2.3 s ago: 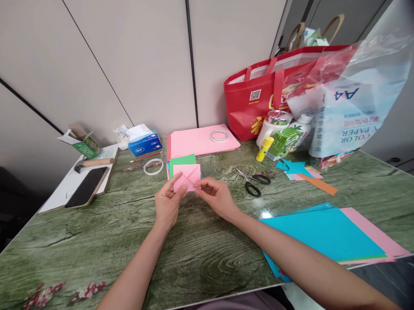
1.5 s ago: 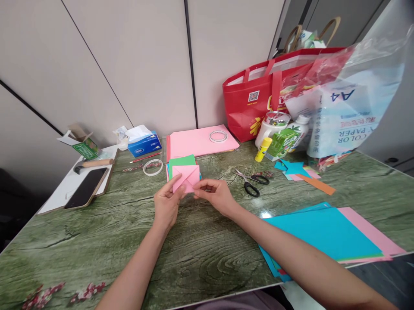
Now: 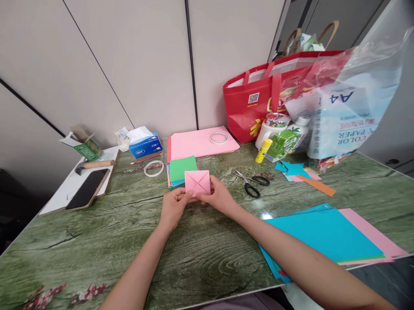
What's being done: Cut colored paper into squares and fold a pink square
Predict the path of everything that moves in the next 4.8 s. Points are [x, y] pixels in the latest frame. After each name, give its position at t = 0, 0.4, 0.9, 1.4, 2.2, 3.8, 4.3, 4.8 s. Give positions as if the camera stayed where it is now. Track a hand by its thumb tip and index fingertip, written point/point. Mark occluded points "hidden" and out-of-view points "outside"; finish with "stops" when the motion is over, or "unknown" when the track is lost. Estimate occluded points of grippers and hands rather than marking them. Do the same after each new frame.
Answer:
folded pink paper square: [197, 183] [196, 183] [193, 180] [190, 179] [187, 177] [190, 183] [190, 183] [193, 183]
left hand: [196, 192]/[196, 190] [195, 192]/[195, 189] [191, 190]/[191, 187] [188, 188]/[187, 186] [185, 187]/[185, 186] [181, 186]/[182, 187] [182, 186]/[183, 187] [184, 188]/[184, 187]
right hand: [198, 196]/[201, 184] [198, 196]/[201, 183] [199, 192]/[201, 182] [201, 190]/[203, 180] [203, 184]/[206, 180] unknown

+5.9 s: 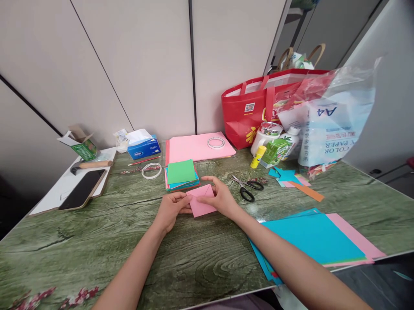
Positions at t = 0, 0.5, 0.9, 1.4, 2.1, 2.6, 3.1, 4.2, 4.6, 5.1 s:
folded pink paper square: [202, 201] [203, 201] [203, 200] [203, 199] [204, 199] [204, 197] [197, 194] [194, 197] [188, 190] [190, 188]
left hand: [194, 198]/[194, 199] [193, 198]/[193, 199] [193, 198]/[194, 192] [193, 198]/[191, 193] [193, 197]/[192, 199] [194, 197]/[195, 198] [192, 195]/[192, 197] [189, 193]/[190, 194] [183, 190]/[185, 185] [187, 191]/[190, 186]
right hand: [199, 201]/[202, 180] [199, 202]/[200, 188] [201, 197]/[200, 194] [201, 196]/[202, 195] [201, 196]/[202, 195] [201, 195]/[203, 193] [201, 193]/[203, 185] [199, 198]/[200, 191] [200, 203]/[188, 200] [200, 198]/[193, 195]

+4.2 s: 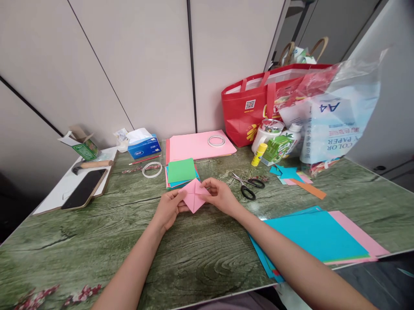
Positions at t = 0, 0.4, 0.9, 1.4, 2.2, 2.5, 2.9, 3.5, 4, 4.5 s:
folded pink paper square: [194, 195] [188, 189] [190, 187] [191, 190] [195, 190] [195, 189] [198, 189] stops
left hand: [190, 192]/[191, 193] [184, 189]/[186, 183] [187, 189]/[190, 184] [189, 191]/[191, 185] [194, 195]/[198, 190] [193, 195]/[192, 186] [188, 191]/[187, 189] [186, 191]/[184, 187] [187, 194]/[185, 192] [193, 196]/[191, 190]
right hand: [199, 197]/[201, 189] [200, 202]/[188, 199] [200, 197]/[193, 194] [196, 207]/[189, 193] [196, 198]/[197, 194] [195, 197]/[195, 195] [198, 197]/[197, 195] [200, 195]/[199, 192] [201, 195]/[200, 194] [200, 196]/[196, 193]

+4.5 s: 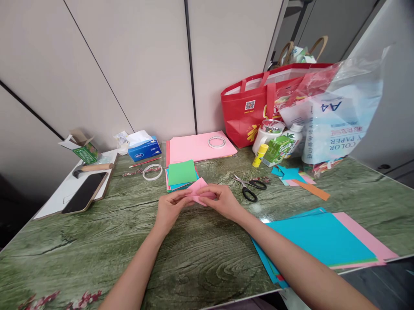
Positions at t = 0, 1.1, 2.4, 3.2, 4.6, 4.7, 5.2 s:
left hand: [193, 199]/[192, 193] [193, 199]/[191, 195] [189, 196]/[188, 192] [192, 200]/[193, 193] [197, 201]/[195, 202] [197, 201]/[195, 202] [193, 197]/[192, 196]
right hand: [200, 199]/[196, 195] [198, 203]/[196, 197] [199, 201]/[199, 196] [199, 202]/[199, 197] [199, 203]/[199, 184] [199, 203]/[199, 184] [200, 201]/[201, 181]

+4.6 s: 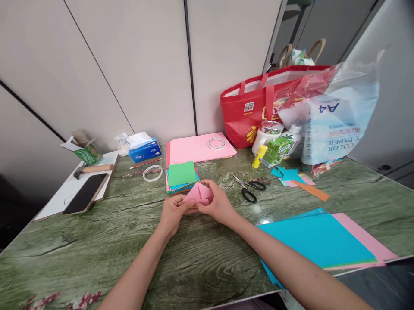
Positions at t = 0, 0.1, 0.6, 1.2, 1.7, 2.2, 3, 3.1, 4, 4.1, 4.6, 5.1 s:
folded pink paper square: [199, 195] [199, 194] [194, 192] [192, 190] [187, 190] [194, 194] [194, 201] [194, 202] [193, 199] [193, 200] [190, 201] [196, 207]
left hand: [197, 201]/[195, 203] [196, 201]/[195, 203] [193, 198]/[192, 197] [190, 196]/[189, 196] [186, 194]/[184, 192] [190, 195]/[190, 190] [197, 201]/[198, 201] [198, 202]/[198, 201] [195, 199]/[196, 200] [196, 200]/[196, 202] [193, 197]/[195, 201] [199, 203]/[199, 209]
right hand: [199, 204]/[199, 185] [199, 204]/[199, 185] [200, 202]/[201, 182] [200, 202]/[202, 186] [205, 189]/[204, 185] [200, 196]/[202, 193] [201, 197]/[200, 193] [202, 198]/[199, 194] [201, 200]/[195, 190] [202, 202]/[194, 190] [197, 203]/[187, 189] [195, 199]/[193, 194]

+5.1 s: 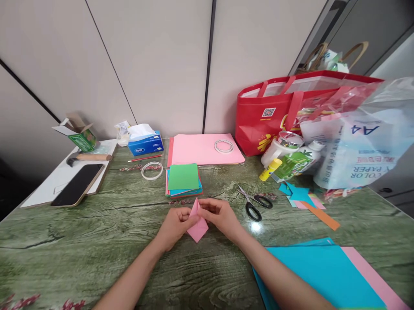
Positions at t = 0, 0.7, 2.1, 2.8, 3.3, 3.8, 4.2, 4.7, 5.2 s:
folded pink paper square: [197, 221] [200, 222] [202, 229] [202, 229] [203, 230] [202, 229] [202, 230] [202, 227] [201, 225]
left hand: [202, 218]/[200, 222] [205, 222]/[207, 229] [209, 230]/[208, 236] [209, 232]/[208, 239] [211, 233]/[209, 239] [210, 232]/[209, 238] [212, 232]/[208, 239] [209, 229]/[209, 233] [208, 226]/[209, 232]
right hand: [197, 212]/[195, 204] [200, 213]/[200, 205] [202, 208]/[203, 210] [205, 202]/[205, 209] [204, 206]/[204, 210] [205, 204]/[203, 209] [203, 206]/[205, 210] [201, 214]/[201, 207] [200, 214]/[201, 206]

